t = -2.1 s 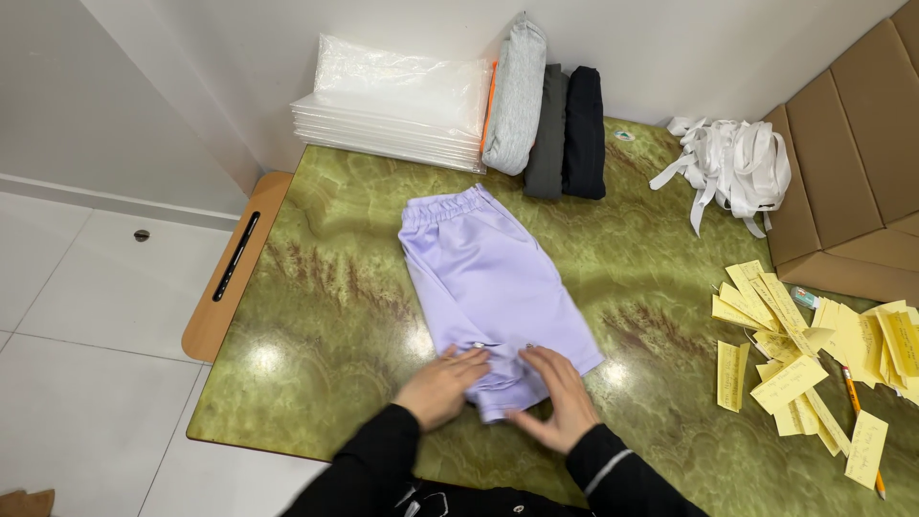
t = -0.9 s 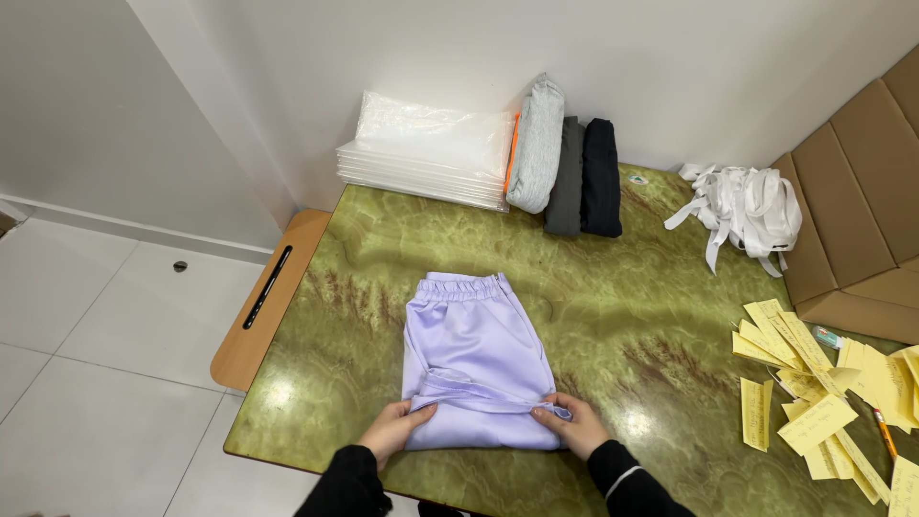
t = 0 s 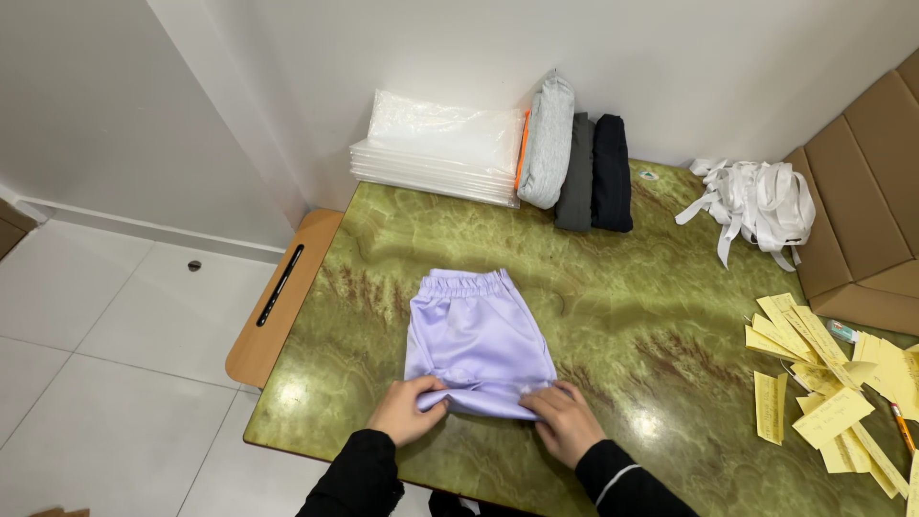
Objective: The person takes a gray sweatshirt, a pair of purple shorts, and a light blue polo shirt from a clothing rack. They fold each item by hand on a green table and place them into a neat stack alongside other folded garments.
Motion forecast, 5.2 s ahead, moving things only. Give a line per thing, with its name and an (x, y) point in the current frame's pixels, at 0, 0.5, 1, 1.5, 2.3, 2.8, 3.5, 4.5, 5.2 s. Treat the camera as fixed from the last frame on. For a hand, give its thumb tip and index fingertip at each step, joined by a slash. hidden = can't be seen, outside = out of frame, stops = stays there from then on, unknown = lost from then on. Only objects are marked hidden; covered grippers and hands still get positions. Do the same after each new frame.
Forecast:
purple shorts: (478, 345) (465, 373) (457, 374) (451, 390) (471, 361) (458, 336) (574, 256) (589, 153) (603, 153)
left hand: (444, 405)/(444, 396) (413, 392)/(413, 400) (450, 439)/(447, 397) (430, 404)/(417, 396) (443, 369)/(458, 355) (424, 321)/(384, 324) (580, 258)/(553, 250) (589, 154)/(580, 136) (651, 208)/(629, 171)
right hand: (539, 420)/(519, 403) (527, 396)/(533, 397) (514, 388)/(528, 362) (487, 410)/(496, 398) (465, 411)/(473, 364) (487, 327)/(494, 324) (586, 272)/(584, 262) (579, 139)/(579, 127) (767, 211)/(733, 206)

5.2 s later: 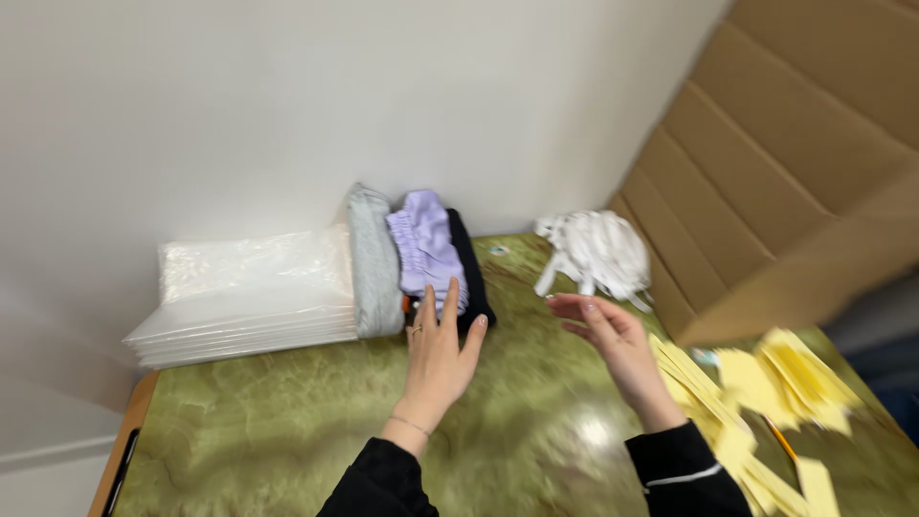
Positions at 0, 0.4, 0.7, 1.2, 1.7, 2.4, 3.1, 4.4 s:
left hand: (484, 319)/(454, 279) (614, 411)/(623, 391) outside/(845, 501) outside unknown
right hand: (586, 300)/(559, 296) outside/(900, 494) outside unknown

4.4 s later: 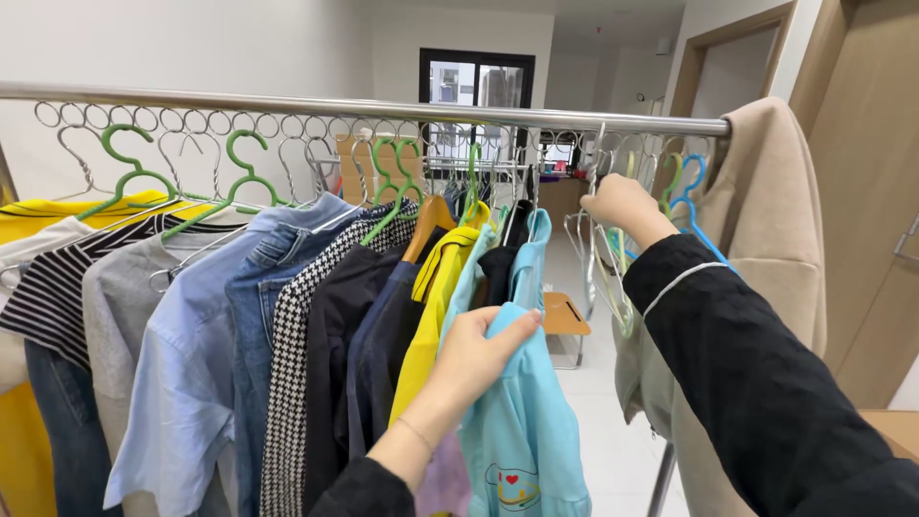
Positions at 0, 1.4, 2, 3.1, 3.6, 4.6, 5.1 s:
light blue polo shirt: (524, 431) outside outside outside hidden hidden hidden
white wire hanger: (603, 237) (648, 427) hidden hidden hidden hidden hidden
left hand: (539, 322)/(528, 341) outside unknown
right hand: (583, 200)/(605, 210) outside outside unknown

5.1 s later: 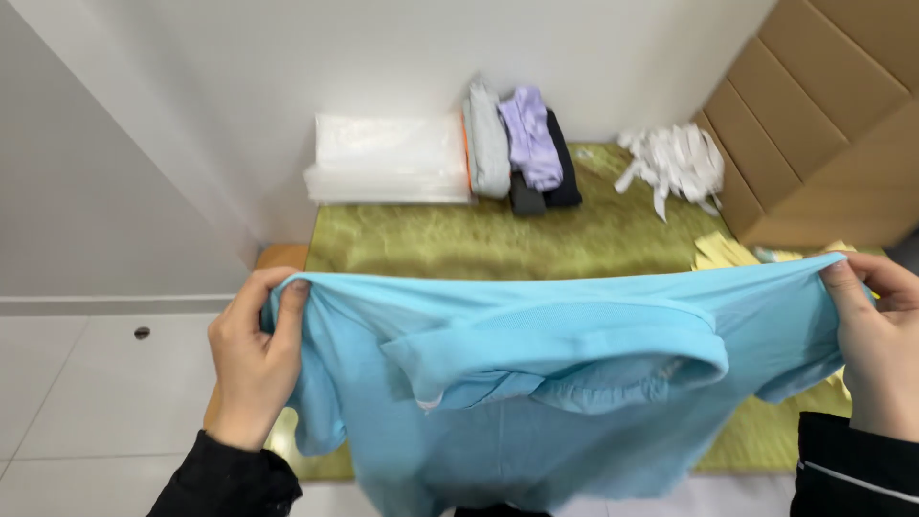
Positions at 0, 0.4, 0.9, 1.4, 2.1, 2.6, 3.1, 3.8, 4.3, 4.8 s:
light blue polo shirt: (538, 395) (503, 309) (488, 313) (493, 331) (497, 335) (502, 322) (499, 320) (496, 320) (497, 354) (494, 364)
left hand: (295, 284)/(302, 285) (368, 206)/(362, 210) (368, 244)/(354, 258) (297, 292)/(294, 301) (446, 258)/(420, 271) (460, 233)/(451, 247) (464, 265)/(462, 277) (442, 322)/(441, 302) (372, 425)/(347, 428) (347, 445)/(331, 452)
right hand: (831, 258)/(831, 256) (625, 204)/(624, 204) (597, 246)/(600, 256) (683, 295)/(678, 280) (554, 272)/(573, 264) (537, 223)/(539, 234) (529, 233)/(534, 243) (564, 300)/(562, 292) (656, 447)/(686, 447) (669, 447)/(690, 461)

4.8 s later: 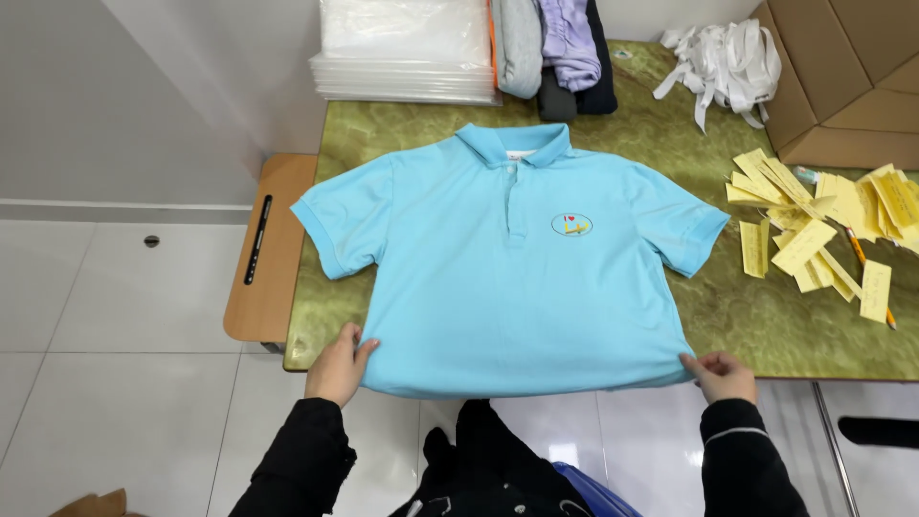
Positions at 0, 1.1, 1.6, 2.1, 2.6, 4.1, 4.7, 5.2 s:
light blue polo shirt: (517, 273) (514, 276) (523, 276) (533, 281) (521, 280) (527, 294) (517, 282) (517, 272)
left hand: (374, 339)/(358, 346) (330, 236)/(326, 255) (482, 270)/(463, 251) (448, 220)/(428, 186) (461, 293)/(439, 282) (471, 234)/(459, 209) (567, 237)/(559, 240) (551, 252)/(543, 259)
right hand: (681, 356)/(698, 369) (545, 262)/(548, 232) (543, 264)/(547, 233) (661, 233)/(684, 217) (523, 246)/(522, 250) (676, 270)/(706, 280) (572, 290)/(575, 262) (613, 295)/(606, 283)

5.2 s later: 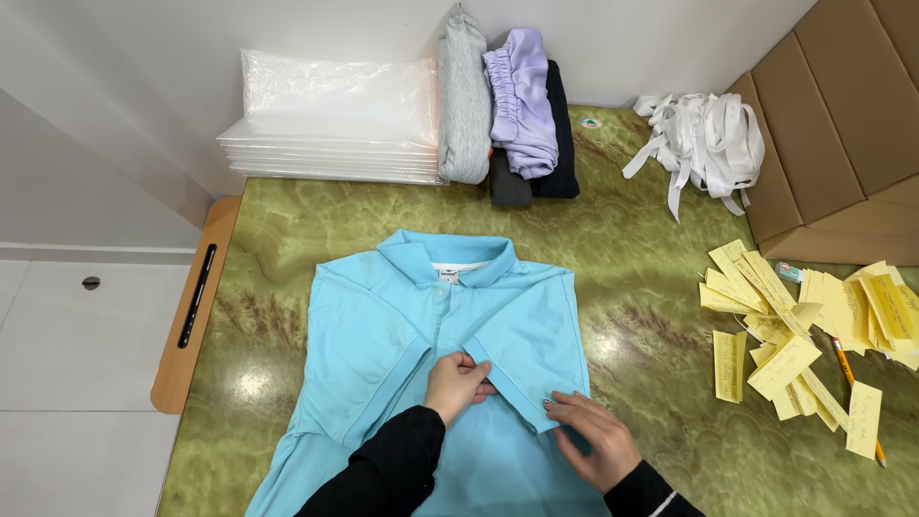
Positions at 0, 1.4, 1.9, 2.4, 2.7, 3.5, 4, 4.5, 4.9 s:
light blue polo shirt: (448, 391) (447, 382) (442, 389) (440, 435) (442, 437) (448, 436) (449, 452) (452, 457) (443, 467)
left hand: (490, 363)/(482, 370) (335, 278)/(328, 268) (315, 290)/(319, 277) (330, 361)/(316, 311) (320, 370)/(318, 359) (298, 377)/(299, 358) (317, 434)/(299, 415) (309, 419)/(309, 392) (312, 456)/(289, 433)
right hand: (555, 429)/(547, 414) (570, 284)/(575, 279) (566, 292)/(571, 276) (556, 356)/(565, 314) (569, 351)/(566, 343) (581, 349)/(577, 336) (573, 418)/(571, 396) (570, 393)/(572, 367) (564, 445)/(572, 413)

